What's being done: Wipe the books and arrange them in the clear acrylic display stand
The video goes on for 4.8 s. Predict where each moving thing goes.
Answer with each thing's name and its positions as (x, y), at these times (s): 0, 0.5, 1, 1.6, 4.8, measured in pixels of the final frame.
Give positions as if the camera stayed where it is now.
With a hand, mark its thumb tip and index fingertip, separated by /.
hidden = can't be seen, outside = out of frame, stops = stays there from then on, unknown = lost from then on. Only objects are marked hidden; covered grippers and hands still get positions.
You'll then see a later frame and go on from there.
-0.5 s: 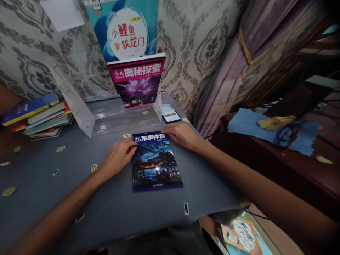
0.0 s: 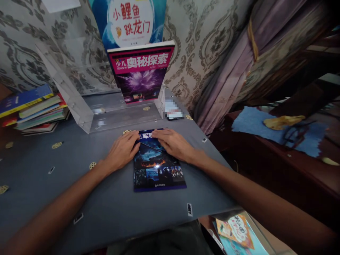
left hand: (138, 143)/(141, 138) (138, 143)/(144, 138) (137, 146)/(145, 142) (145, 193)/(149, 172) unknown
right hand: (157, 140)/(148, 138) (167, 137)/(159, 136) (171, 144)/(165, 142) (178, 192)/(172, 172) (166, 164)/(158, 156)

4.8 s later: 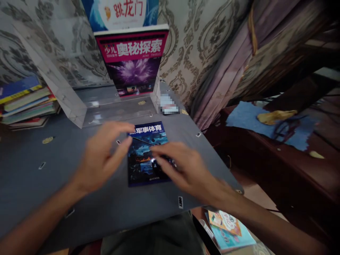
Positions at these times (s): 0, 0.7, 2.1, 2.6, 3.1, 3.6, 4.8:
dark blue book with tank cover: (148, 152) (152, 154) (132, 162) (133, 161) (135, 162) (147, 151) (145, 148)
right hand: (158, 158)/(150, 150) (163, 128)/(156, 122) (167, 130)/(158, 124) (169, 128)/(159, 121) (162, 136)/(155, 136) (153, 133)/(148, 127) (171, 169)/(162, 161)

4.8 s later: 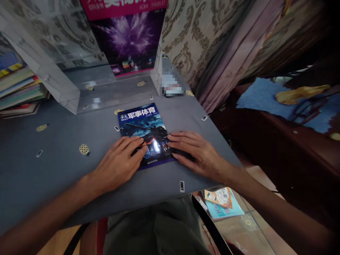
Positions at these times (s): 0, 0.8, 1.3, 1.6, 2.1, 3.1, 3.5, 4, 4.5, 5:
dark blue book with tank cover: (145, 135) (145, 136) (144, 137) (143, 138) (144, 137) (131, 136) (134, 142) (129, 141) (134, 141) (136, 141)
left hand: (141, 155)/(147, 148) (152, 168)/(154, 156) (131, 139)/(131, 132) (123, 128)/(121, 116) (124, 115)/(125, 116) unknown
right hand: (173, 155)/(164, 147) (173, 162)/(167, 157) (155, 141)/(152, 132) (148, 130)/(145, 119) (155, 118)/(154, 104) (151, 110)/(156, 112) (161, 113)/(165, 121) (166, 110)/(165, 119) (173, 105)/(164, 108) (165, 122)/(167, 130)

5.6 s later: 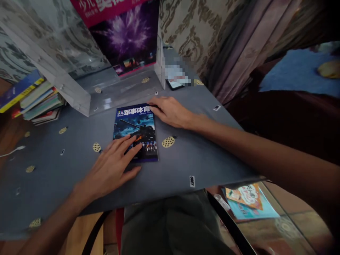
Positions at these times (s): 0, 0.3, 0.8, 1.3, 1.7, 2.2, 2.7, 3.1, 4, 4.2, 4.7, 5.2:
dark blue book with tank cover: (135, 132) (135, 131) (136, 131) (133, 132) (135, 133) (140, 138) (135, 131) (133, 129) (132, 112) (133, 112) (134, 111) (130, 100)
left hand: (138, 163)/(143, 145) (144, 159)/(146, 149) (143, 159)/(147, 151) (139, 153)/(142, 145) (122, 126)/(122, 118) (116, 117)/(118, 119) (111, 109)/(113, 109) (105, 101)/(113, 103) (82, 78)/(112, 78) (91, 82)/(114, 83) (118, 107)/(116, 91) (116, 110)/(110, 89)
right hand: (151, 108)/(147, 108) (153, 114)/(146, 112) (157, 132)/(146, 133) (158, 160)/(151, 159) (144, 120)/(143, 111) (147, 122)/(144, 110) (142, 113)/(143, 110) (144, 105)/(146, 112) (149, 99)/(144, 104) (150, 98)/(147, 105) (154, 107)/(146, 107) (154, 95)/(143, 96)

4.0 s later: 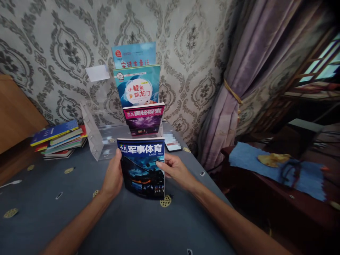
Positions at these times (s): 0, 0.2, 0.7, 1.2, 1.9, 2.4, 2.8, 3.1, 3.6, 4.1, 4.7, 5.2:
dark blue book with tank cover: (142, 169) (143, 168) (143, 167) (142, 159) (142, 161) (139, 167) (138, 164) (142, 158) (145, 132) (141, 103) (143, 113) (144, 118)
left hand: (121, 145)/(133, 143) (125, 148)/(134, 146) (133, 163)/(132, 150) (131, 164)/(130, 149) (131, 168)/(130, 158) (130, 171)/(128, 163) (130, 169)/(128, 163) (131, 165)/(130, 153) (133, 142)/(133, 133) (127, 114)/(127, 104) (131, 120)/(130, 111) (133, 124)/(129, 111)
right hand: (155, 163)/(150, 163) (156, 163)/(152, 164) (157, 168)/(151, 166) (158, 161)/(150, 158) (163, 140)/(160, 145) (158, 180)/(159, 185) (158, 180)/(158, 183) (161, 161)/(157, 164) (158, 134)/(159, 137) (155, 106)/(154, 106) (158, 114)/(158, 115) (158, 119)/(159, 112)

